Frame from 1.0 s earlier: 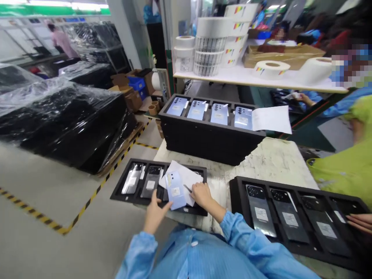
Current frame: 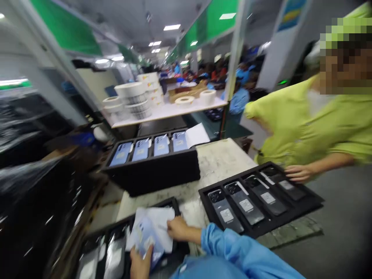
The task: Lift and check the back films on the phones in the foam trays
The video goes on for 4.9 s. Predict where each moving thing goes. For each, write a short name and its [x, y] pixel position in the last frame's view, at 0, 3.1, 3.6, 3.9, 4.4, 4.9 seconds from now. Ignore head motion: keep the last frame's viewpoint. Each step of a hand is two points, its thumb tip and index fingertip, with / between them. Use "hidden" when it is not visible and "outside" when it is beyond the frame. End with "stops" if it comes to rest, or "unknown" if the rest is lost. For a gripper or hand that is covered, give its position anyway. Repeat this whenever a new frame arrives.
light blue smartphone: [146, 246] hidden hidden hidden [126, 247] [134, 246]
small metal tweezers: hidden hidden hidden hidden [164, 231] [155, 239]

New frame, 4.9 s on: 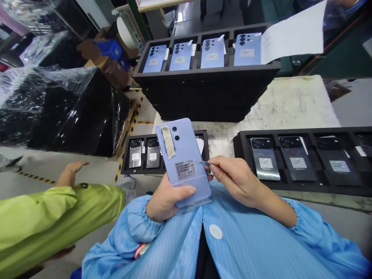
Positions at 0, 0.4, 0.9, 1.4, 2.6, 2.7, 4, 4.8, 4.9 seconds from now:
light blue smartphone: [184, 161] [184, 165] [190, 165] [192, 164] [190, 165] [190, 165] [185, 161] stops
clear printed label sticker: [186, 170] [186, 174] [193, 175] [195, 174] [194, 174] [193, 174] [189, 170] stops
left hand: [199, 189]/[202, 166] [198, 193]/[201, 167] [206, 194]/[207, 172] [210, 193]/[208, 170] [206, 191]/[207, 171] [205, 190]/[206, 170] [200, 186]/[198, 163] stops
right hand: [212, 169]/[207, 172] [211, 166]/[206, 170] [210, 164]/[209, 171] [212, 163]/[210, 170] [210, 165]/[213, 174] [210, 166]/[213, 173] [204, 165]/[197, 154] [203, 159]/[200, 161] [204, 160]/[200, 162]

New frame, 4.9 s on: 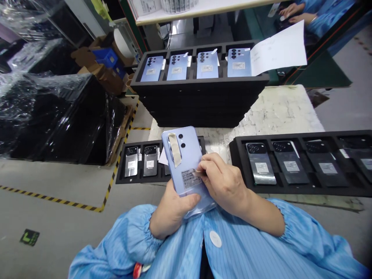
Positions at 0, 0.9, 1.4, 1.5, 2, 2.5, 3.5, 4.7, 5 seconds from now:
light blue smartphone: [188, 170] [187, 171] [188, 169] [188, 170] [189, 171] [187, 171] [195, 173] stops
small metal tweezers: [201, 173] [201, 177] [198, 183] [200, 184] [202, 178] [220, 189] [212, 181] stops
clear printed label sticker: [191, 178] [190, 178] [190, 178] [190, 179] [192, 179] [209, 192] [197, 184] stops
left hand: [204, 196]/[200, 172] [203, 195]/[198, 166] [203, 195]/[198, 178] [203, 195]/[197, 177] [206, 195]/[200, 176] [201, 195]/[202, 176] [204, 208]/[209, 180] stops
right hand: [204, 168]/[201, 170] [201, 170]/[196, 163] [207, 173]/[201, 177] [207, 175]/[201, 178] [200, 175]/[194, 171] [213, 182]/[209, 184] [196, 183]/[199, 180] stops

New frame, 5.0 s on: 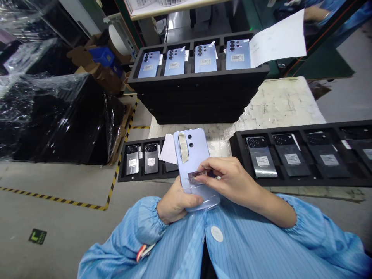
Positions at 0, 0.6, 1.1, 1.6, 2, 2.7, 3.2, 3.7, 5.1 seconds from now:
small metal tweezers: [214, 174] [214, 174] [213, 175] [210, 177] [197, 173] [206, 172] [206, 170] hidden [211, 145]
right hand: [197, 177]/[199, 174] [197, 176]/[200, 174] [197, 175]/[200, 174] [194, 176]/[201, 173] [191, 176]/[203, 174] [195, 172]/[198, 170] [199, 170]/[198, 165] [204, 175]/[206, 149] [205, 164]/[204, 142]

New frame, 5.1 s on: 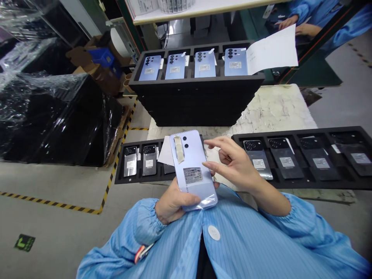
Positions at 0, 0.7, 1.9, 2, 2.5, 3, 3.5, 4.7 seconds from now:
small metal tweezers: [210, 147] [210, 159] [203, 180] [203, 180] [211, 191] [221, 179] [218, 177] [216, 175]
clear printed label sticker: [193, 174] [193, 175] [193, 176] [193, 176] [198, 181] [202, 178] stops
left hand: [204, 202]/[208, 174] [205, 202]/[205, 168] [206, 203]/[205, 177] [205, 204]/[205, 177] [210, 205]/[211, 182] [210, 205]/[212, 177] stops
right hand: [204, 166]/[203, 144] [200, 177]/[195, 144] [202, 172]/[197, 168] [204, 172]/[199, 171] [215, 179]/[210, 184] [202, 180]/[207, 175] [201, 177]/[206, 175] [199, 176]/[203, 174]

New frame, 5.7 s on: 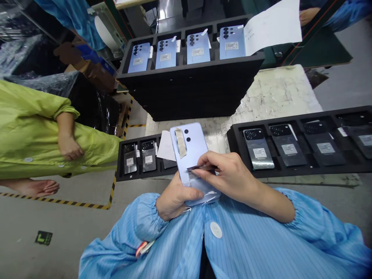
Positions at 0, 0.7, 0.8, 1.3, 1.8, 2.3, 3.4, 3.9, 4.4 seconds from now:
light blue smartphone: [194, 163] [193, 163] [192, 163] [193, 166] [190, 166] [189, 168] [181, 165] [182, 163] [168, 146]
small metal tweezers: [210, 170] [196, 175] [196, 174] [209, 154] [208, 157] hidden hidden hidden [201, 125]
clear printed label sticker: [196, 169] [194, 168] [194, 167] [193, 174] [191, 175] [190, 174] [183, 172] [184, 168] [170, 151]
left hand: [206, 198]/[208, 167] [205, 199]/[205, 174] [205, 199]/[205, 173] [205, 202]/[207, 173] [204, 201]/[206, 174] [205, 204]/[212, 178] [195, 197]/[199, 162] [198, 196]/[200, 160] [179, 172]/[185, 142]
right hand: [196, 171]/[200, 168] [191, 172]/[202, 167] [190, 172]/[202, 166] [189, 180]/[203, 127] [188, 171]/[187, 133] [185, 179]/[186, 131] [193, 177]/[177, 130] [180, 177]/[177, 127] [187, 127]/[182, 129]

